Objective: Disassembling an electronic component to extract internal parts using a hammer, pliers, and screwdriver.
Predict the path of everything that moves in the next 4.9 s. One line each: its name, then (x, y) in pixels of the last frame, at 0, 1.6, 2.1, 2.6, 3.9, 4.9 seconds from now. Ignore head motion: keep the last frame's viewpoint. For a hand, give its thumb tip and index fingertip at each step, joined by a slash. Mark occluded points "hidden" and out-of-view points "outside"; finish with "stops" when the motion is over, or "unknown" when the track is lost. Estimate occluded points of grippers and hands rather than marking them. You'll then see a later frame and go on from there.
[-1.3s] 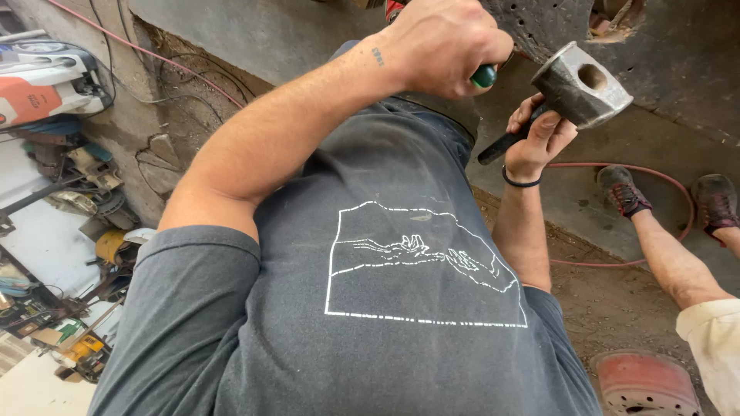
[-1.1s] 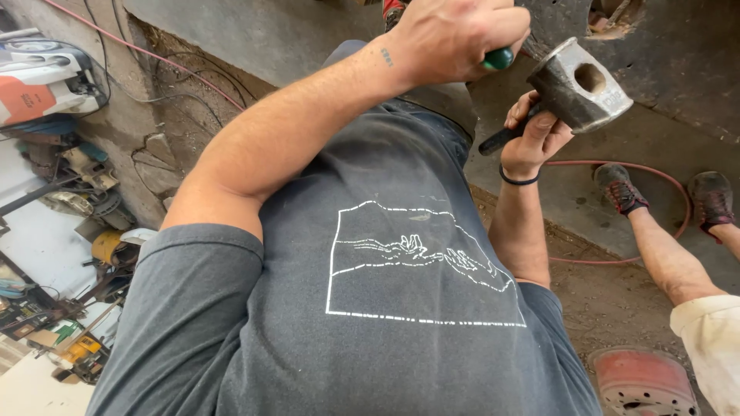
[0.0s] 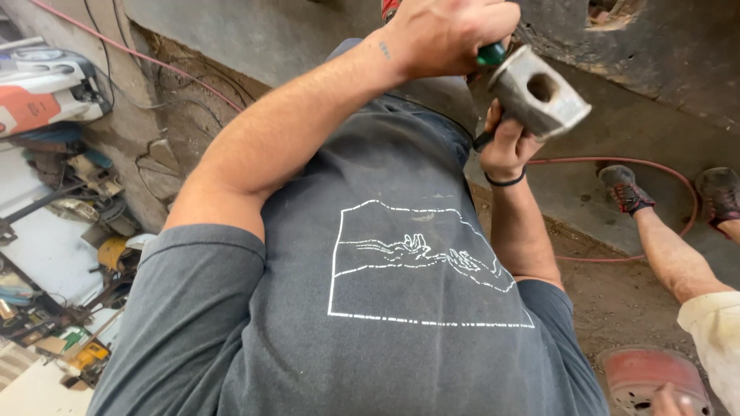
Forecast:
steel club hammer with dark handle: (527, 102) (561, 99) (574, 97) (555, 89) (402, 88) (358, 52)
green-handled screwdriver: (490, 53) hidden (511, 27) hidden hidden hidden
right hand: (515, 119)/(497, 112) (550, 116)/(530, 97) (560, 115)/(541, 88) (544, 102)/(528, 93) (397, 81)/(381, 88) (355, 38)/(353, 50)

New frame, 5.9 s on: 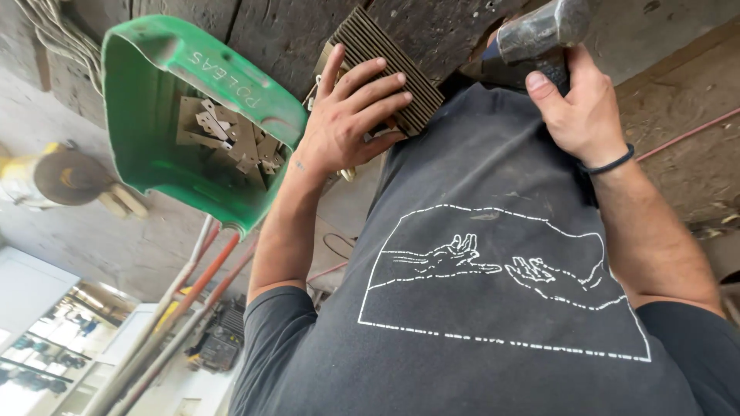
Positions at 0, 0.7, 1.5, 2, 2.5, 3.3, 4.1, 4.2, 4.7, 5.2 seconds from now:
steel club hammer with dark handle: (548, 65) (512, 23) (483, 3) stops
green-handled screwdriver: hidden hidden hidden hidden hidden hidden (573, 146) (607, 137) (545, 131) (496, 124)
laminated transformer with white and yellow wires: (376, 79) (348, 105) (350, 93) (354, 85) (399, 59) (385, 54) stops
left hand: (408, 131)/(411, 95) (376, 157)/(358, 114) (306, 79)/(322, 50) (309, 54)/(323, 24) (373, 31)/outside (358, 89)/(351, 66) (656, 230)/(657, 213) (665, 236)/(666, 223) (550, 122)/(571, 113) (484, 110)/(517, 100)
right hand: (532, 75)/(555, 61) (493, 41)/(532, 28) (412, 74)/(423, 37) (381, 110)/(421, 66) (439, 70)/(464, 55) (439, 67)/(463, 34) (576, 145)/(566, 153) (599, 107)/(588, 126) (559, 158)/(552, 154) (523, 154)/(516, 151)

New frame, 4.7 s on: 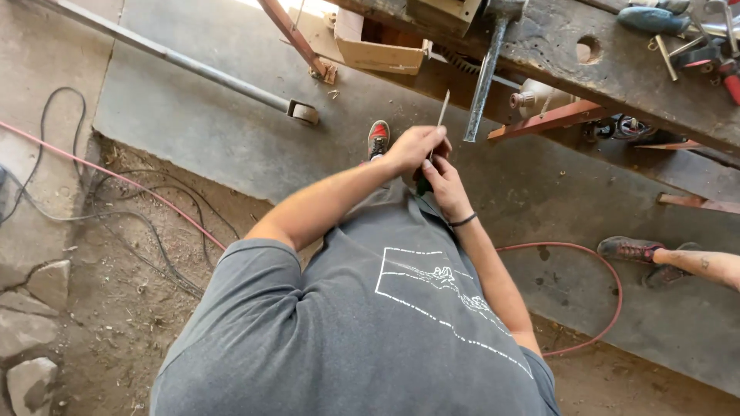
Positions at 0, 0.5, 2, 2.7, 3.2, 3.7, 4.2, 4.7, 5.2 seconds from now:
steel club hammer with dark handle: (494, 49) (494, 49) (494, 49) (494, 49) (494, 49) (494, 49) (498, 66) (494, 106) (500, 115)
green-handled screwdriver: (436, 136) (444, 81) (439, 67) (439, 64) (433, 76) (435, 71) (439, 66) (434, 74) (414, 68)
left hand: (447, 129)/(452, 144) (456, 62)/(461, 89) (451, 57)/(465, 74) (451, 54)/(464, 70) (450, 89)/(449, 105) (438, 86)/(437, 105) (437, 90)/(435, 99) (428, 93)/(433, 104) (410, 84)/(413, 97)
right hand: (422, 160)/(416, 161) (431, 115)/(421, 120) (413, 109)/(419, 120) (411, 108)/(414, 117) (404, 116)/(417, 115) (494, 81)/(503, 79) (492, 91)/(478, 109) (484, 134)/(465, 140) (482, 141)/(462, 146)

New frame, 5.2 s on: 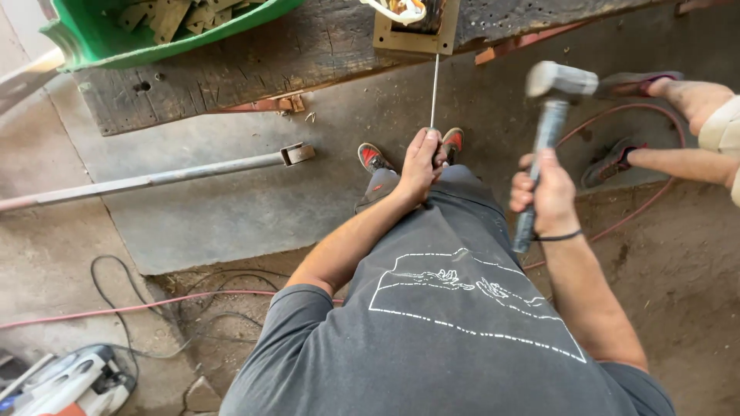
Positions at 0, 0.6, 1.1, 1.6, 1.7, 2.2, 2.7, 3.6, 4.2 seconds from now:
steel club hammer with dark handle: (550, 121) (509, 130) (504, 139) (464, 136) (491, 131) (517, 60) outside outside outside
green-handled screwdriver: (432, 119) (413, 120) (410, 119) (388, 129) (368, 125) (332, 5) outside stops
laminated transformer with white and yellow wires: (416, 20) (416, 20) (416, 20) (416, 20) (416, 20) (416, 20) (417, 9) outside outside
left hand: (434, 132)/(442, 141) (415, 130)/(422, 139) (408, 129)/(416, 139) (382, 146)/(387, 157) (362, 147)/(366, 152) (326, 47)/(319, 15) (370, 29)/(375, 22) (412, 14)/(404, 4) outside/(390, 9)
right hand: (541, 151)/(521, 163) (504, 156)/(486, 167) (500, 169)/(487, 179) (472, 165)/(462, 177) (492, 157)/(481, 168) (515, 91)/(510, 103) outside outside outside

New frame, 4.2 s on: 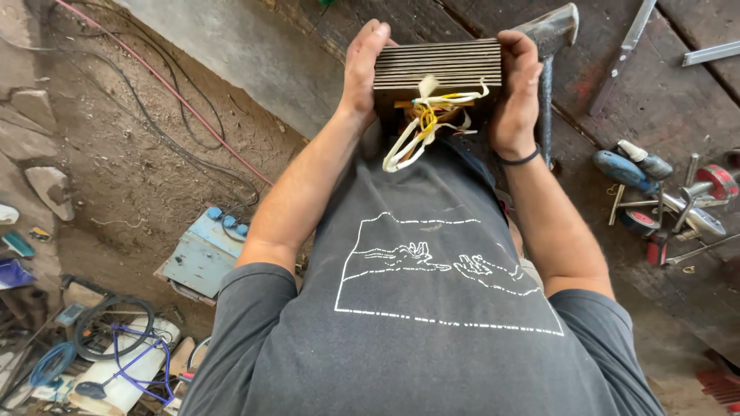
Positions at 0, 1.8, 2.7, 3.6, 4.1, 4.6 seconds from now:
laminated transformer with white and yellow wires: (437, 81) (405, 91) (405, 91) (405, 91) hidden hidden
blue-handled cutting pliers: hidden hidden (291, 244) (295, 142) (337, 150) (359, 164)
left hand: (384, 30)/(388, 42) (368, 41)/(362, 52) (291, 202)/(316, 197) (330, 130)/(367, 137) unknown

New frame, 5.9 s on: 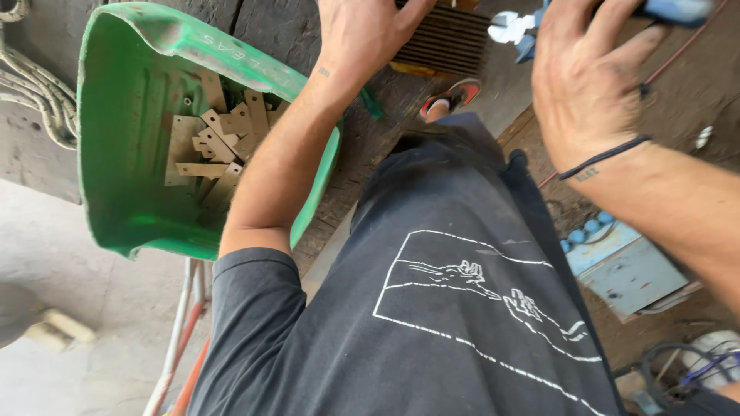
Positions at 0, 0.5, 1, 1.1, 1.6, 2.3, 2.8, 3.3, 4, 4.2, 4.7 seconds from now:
laminated transformer with white and yellow wires: hidden hidden (451, 30) (453, 17) (454, 2) outside (464, 6) outside (475, 10) (471, 18) (440, 27)
blue-handled cutting pliers: (538, 30) (546, 28) (553, 26) (559, 25) outside outside outside outside outside outside outside

